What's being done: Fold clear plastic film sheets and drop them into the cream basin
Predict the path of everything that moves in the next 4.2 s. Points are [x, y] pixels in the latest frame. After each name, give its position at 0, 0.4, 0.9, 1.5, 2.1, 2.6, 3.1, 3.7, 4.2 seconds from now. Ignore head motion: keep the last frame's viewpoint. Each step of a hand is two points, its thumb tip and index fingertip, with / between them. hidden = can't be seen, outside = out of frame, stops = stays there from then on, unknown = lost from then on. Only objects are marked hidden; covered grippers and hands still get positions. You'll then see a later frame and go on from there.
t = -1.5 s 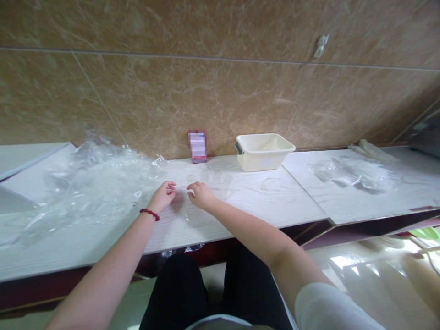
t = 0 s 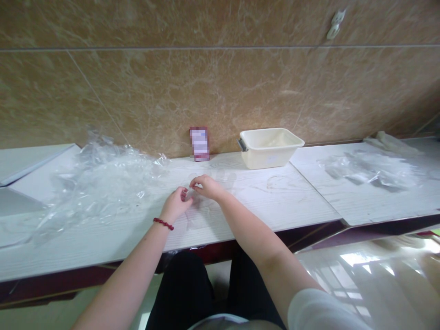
clear plastic film sheet: [203, 199] [205, 199] [205, 200] [207, 199] [208, 199] [209, 199] [210, 198] [211, 197] [213, 196]
left hand: [192, 198]/[188, 192] [193, 201]/[192, 197] [192, 199]/[194, 192] [195, 205]/[197, 194] [195, 208]/[195, 193] [191, 218]/[196, 193] [187, 222]/[196, 192] [195, 207]/[197, 192] [196, 205]/[198, 184]
right hand: [195, 188]/[190, 188] [208, 190]/[202, 194] [211, 191]/[205, 194] [213, 192]/[207, 194] [205, 200]/[202, 194] [214, 196]/[211, 188] [216, 192]/[213, 186] [213, 197]/[210, 191] [229, 173]/[225, 169]

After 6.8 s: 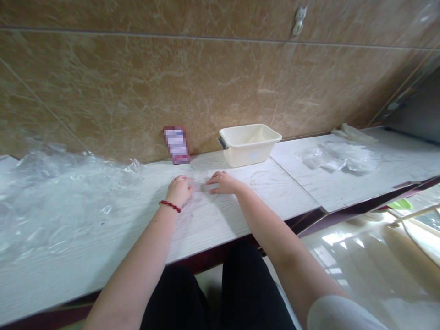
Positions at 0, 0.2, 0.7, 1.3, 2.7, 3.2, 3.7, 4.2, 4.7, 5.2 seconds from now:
clear plastic film sheet: [206, 198] [206, 198] [206, 199] [207, 200] [196, 215] [190, 224] [192, 218] [191, 214] stops
left hand: [192, 187]/[192, 181] [206, 193]/[206, 185] [205, 195]/[198, 185] [201, 194]/[192, 186] [180, 239]/[184, 237] [177, 264]/[182, 248] [171, 230]/[175, 224] [174, 204]/[167, 199] [177, 221]/[160, 209] [164, 217]/[154, 209]
right hand: [210, 194]/[207, 184] [210, 194]/[206, 185] [211, 195]/[207, 184] [212, 194]/[208, 183] [221, 230]/[212, 217] [217, 227]/[201, 225] [213, 216]/[207, 217] [211, 202]/[214, 203] [211, 202]/[213, 202] [211, 199]/[212, 198]

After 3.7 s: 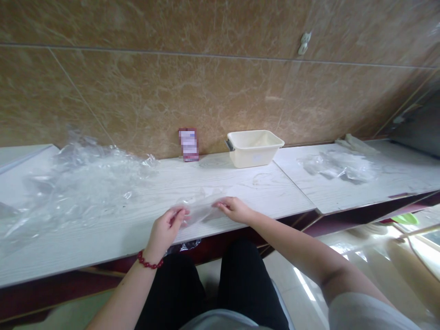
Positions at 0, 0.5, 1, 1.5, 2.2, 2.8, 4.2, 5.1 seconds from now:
clear plastic film sheet: [201, 206] [199, 204] [201, 202] [199, 203] [203, 197] [205, 197] stops
left hand: [184, 213]/[187, 210] [186, 194]/[180, 190] [188, 208]/[173, 198] [176, 204]/[168, 198] [191, 195]/[188, 188] [196, 198]/[198, 190] unknown
right hand: [218, 206]/[213, 207] [217, 196]/[219, 197] [217, 196]/[219, 197] [217, 194]/[218, 193] [220, 193]/[218, 181] [221, 192]/[217, 186] [225, 205]/[224, 199] [223, 177]/[220, 173]

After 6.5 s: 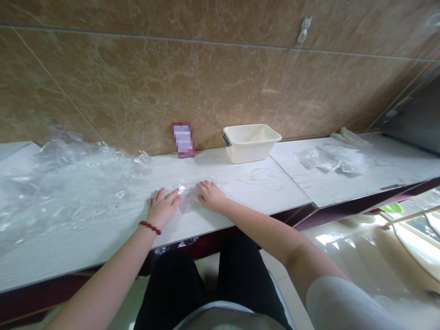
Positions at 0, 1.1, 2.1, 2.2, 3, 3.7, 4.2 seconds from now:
clear plastic film sheet: [193, 195] [193, 194] [194, 193] [194, 194] [196, 192] [196, 190] [195, 172]
left hand: [179, 196]/[178, 190] [183, 194]/[181, 191] [187, 197]/[188, 188] [188, 196]/[187, 187] [210, 208]/[206, 193] [207, 207]/[206, 195] [183, 169]/[190, 168]
right hand: [198, 197]/[197, 185] [194, 201]/[196, 187] [198, 198]/[197, 184] [207, 200]/[205, 190] [216, 201]/[215, 199] [219, 201]/[218, 202] [218, 152]/[208, 155]

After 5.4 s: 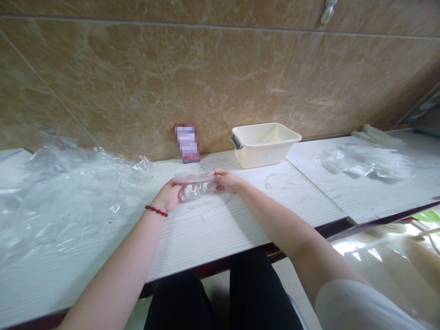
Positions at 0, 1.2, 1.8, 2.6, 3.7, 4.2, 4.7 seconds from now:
clear plastic film sheet: [197, 185] [193, 175] [196, 175] [201, 185] [199, 189] [198, 188] [192, 173]
left hand: [189, 182]/[189, 179] [181, 179]/[181, 170] [187, 183]/[186, 173] [192, 192]/[193, 182] [197, 192]/[197, 184] [197, 192]/[193, 182] [189, 179]/[182, 169]
right hand: [210, 177]/[208, 177] [209, 171]/[211, 172] [208, 176]/[214, 169] [213, 185]/[214, 184] [196, 194]/[192, 184] [207, 183]/[214, 173] [196, 181]/[193, 191]

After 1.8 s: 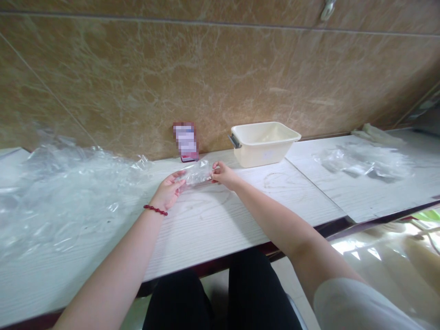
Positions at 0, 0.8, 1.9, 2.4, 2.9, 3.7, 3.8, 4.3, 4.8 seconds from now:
clear plastic film sheet: [195, 174] [199, 184] [198, 188] [197, 187] [190, 171] [194, 174] [194, 175] [193, 186] [194, 185]
left hand: [186, 181]/[184, 172] [190, 191]/[192, 181] [196, 191]/[196, 183] [195, 191]/[192, 181] [187, 178]/[180, 168] [182, 174]/[180, 166] [184, 177]/[189, 172] [192, 187]/[196, 185] [198, 189]/[200, 184]
right hand: [207, 175]/[212, 168] [211, 184]/[213, 183] [194, 193]/[190, 183] [205, 182]/[213, 172] [194, 180]/[192, 190] [204, 172]/[205, 175] [203, 174]/[204, 176] [201, 180]/[201, 181] [201, 178]/[200, 180]

